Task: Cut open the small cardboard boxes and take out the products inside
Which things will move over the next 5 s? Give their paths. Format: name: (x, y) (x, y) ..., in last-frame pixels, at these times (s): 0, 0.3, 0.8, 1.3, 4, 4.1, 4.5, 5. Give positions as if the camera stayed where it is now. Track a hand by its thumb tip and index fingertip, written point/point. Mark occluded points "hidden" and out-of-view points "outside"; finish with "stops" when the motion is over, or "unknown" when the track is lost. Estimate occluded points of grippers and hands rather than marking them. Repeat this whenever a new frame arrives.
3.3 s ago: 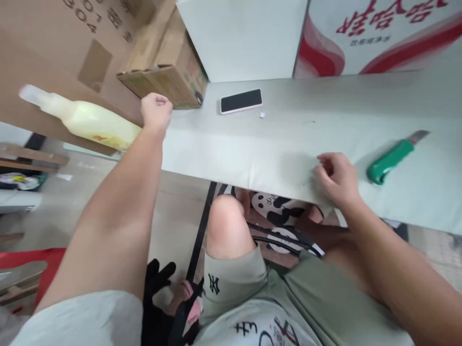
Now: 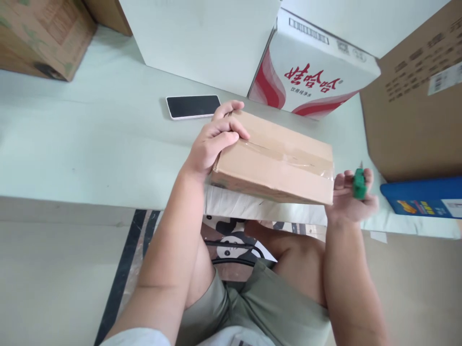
small brown cardboard box: (274, 161) (276, 163) (283, 161) (284, 163) (287, 165) (298, 167) (314, 180) (302, 185)
green utility knife: (359, 183) (405, 169) hidden hidden hidden hidden (356, 155) (356, 155)
left hand: (235, 138)/(244, 143) (238, 141)/(245, 141) (243, 143)/(246, 143) (247, 138)/(243, 141) (245, 158)/(232, 146) (244, 160)/(234, 155) (232, 154)/(244, 187) (271, 168)/(273, 177)
right hand: (356, 184)/(355, 174) (431, 173)/(401, 176) unknown

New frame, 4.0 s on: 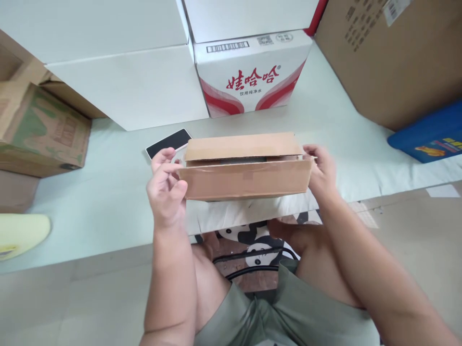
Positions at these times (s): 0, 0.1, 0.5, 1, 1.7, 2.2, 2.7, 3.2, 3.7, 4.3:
small brown cardboard box: (245, 168) (245, 170) (245, 183) (247, 187) (248, 182) (252, 190) (258, 182) (260, 184) (226, 198) (225, 203)
left hand: (184, 185)/(182, 175) (174, 190)/(182, 183) (153, 193)/(192, 209) (194, 190)/(216, 190) (182, 208)/(197, 204) (191, 222)/(182, 207) (178, 222)/(172, 205) (187, 215)/(185, 200) (181, 215)/(195, 197) (178, 218)/(192, 202)
right hand: (303, 157)/(295, 153) (317, 162)/(297, 161) (318, 223)/(276, 196) (314, 225)/(285, 217) (298, 185)/(289, 191) (295, 205)/(267, 207) (315, 179)/(297, 188) (369, 196)/(335, 197) (365, 208)/(337, 183) (290, 178)/(302, 187)

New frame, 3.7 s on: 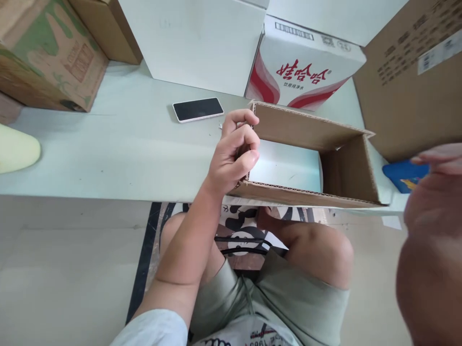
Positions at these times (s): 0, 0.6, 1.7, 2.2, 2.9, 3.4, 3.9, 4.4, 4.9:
small brown cardboard box: (307, 157) (306, 159) (308, 159) (299, 147) (298, 149) (304, 150) (303, 150) (300, 149) (299, 147)
pale blue and white product box: (286, 167) (286, 167) (291, 167) (293, 150) (300, 147) (299, 150) (297, 156) (294, 155) (294, 152)
left hand: (259, 162)/(254, 156) (259, 162)/(249, 160) (263, 159)/(257, 158) (242, 152)/(240, 150) (247, 159)/(243, 151) (253, 158)/(248, 155) (254, 159)/(253, 157) (250, 156)/(251, 155) (250, 153)/(248, 152)
right hand: (452, 175)/(409, 163) (328, 167)/(335, 177) (306, 156)/(316, 165) (367, 167)/(346, 167) (374, 164)/(342, 147) (330, 129)/(322, 136) (309, 131)/(290, 146) (320, 156)/(325, 138) (334, 164)/(325, 138)

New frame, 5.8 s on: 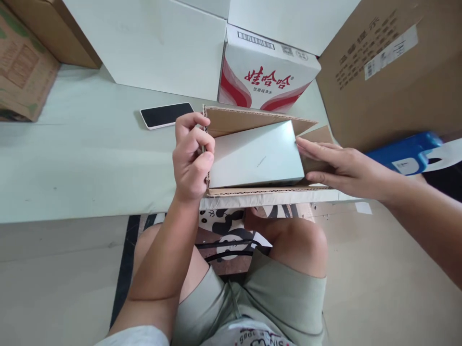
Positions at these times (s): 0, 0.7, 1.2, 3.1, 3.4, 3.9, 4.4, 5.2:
small brown cardboard box: (266, 153) (245, 157) (245, 157) (245, 157) (245, 157) (245, 157) (232, 149) (255, 150)
pale blue and white product box: hidden (283, 158) (289, 150) outside (248, 42) outside (330, 131) (315, 89)
left hand: (209, 154)/(212, 156) (286, 184)/(282, 136) (261, 178)/(296, 122) outside outside/(223, 46) outside (207, 131)/(193, 138) (215, 116)/(212, 121)

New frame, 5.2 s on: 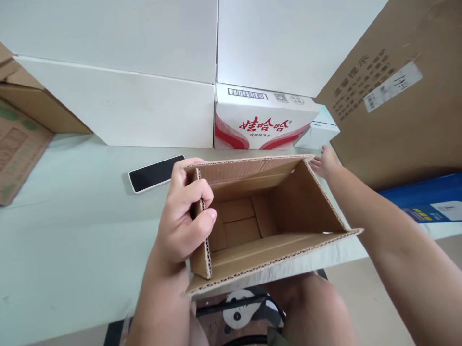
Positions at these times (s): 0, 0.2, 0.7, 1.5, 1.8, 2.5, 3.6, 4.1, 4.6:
small brown cardboard box: (263, 221) (261, 222) (271, 211) (233, 260) (266, 222) hidden (338, 120) (333, 117) (338, 129)
pale blue and white product box: (320, 129) (320, 125) hidden hidden hidden (332, 122) hidden hidden hidden
left hand: (207, 209)/(204, 217) (206, 209)/(202, 217) (210, 214)/(206, 218) (200, 231)/(188, 233) unknown
right hand: (318, 145)/(316, 150) (319, 144)/(318, 149) (300, 142)/(303, 132) (329, 279)/(329, 264) (344, 282)/(323, 275) unknown

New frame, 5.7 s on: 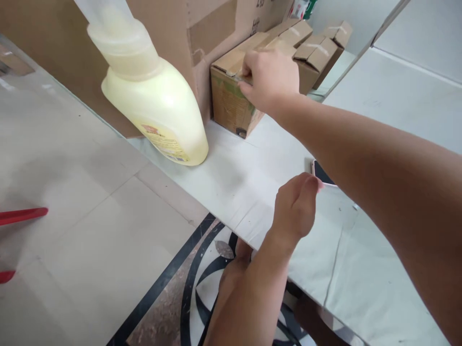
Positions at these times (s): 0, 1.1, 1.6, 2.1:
small brown cardboard box with green print: (242, 88) (390, 254) outside outside
left hand: (312, 176)/(320, 195) (362, 209)/(356, 195) outside/(458, 236) outside
right hand: (243, 85)/(245, 77) outside outside outside

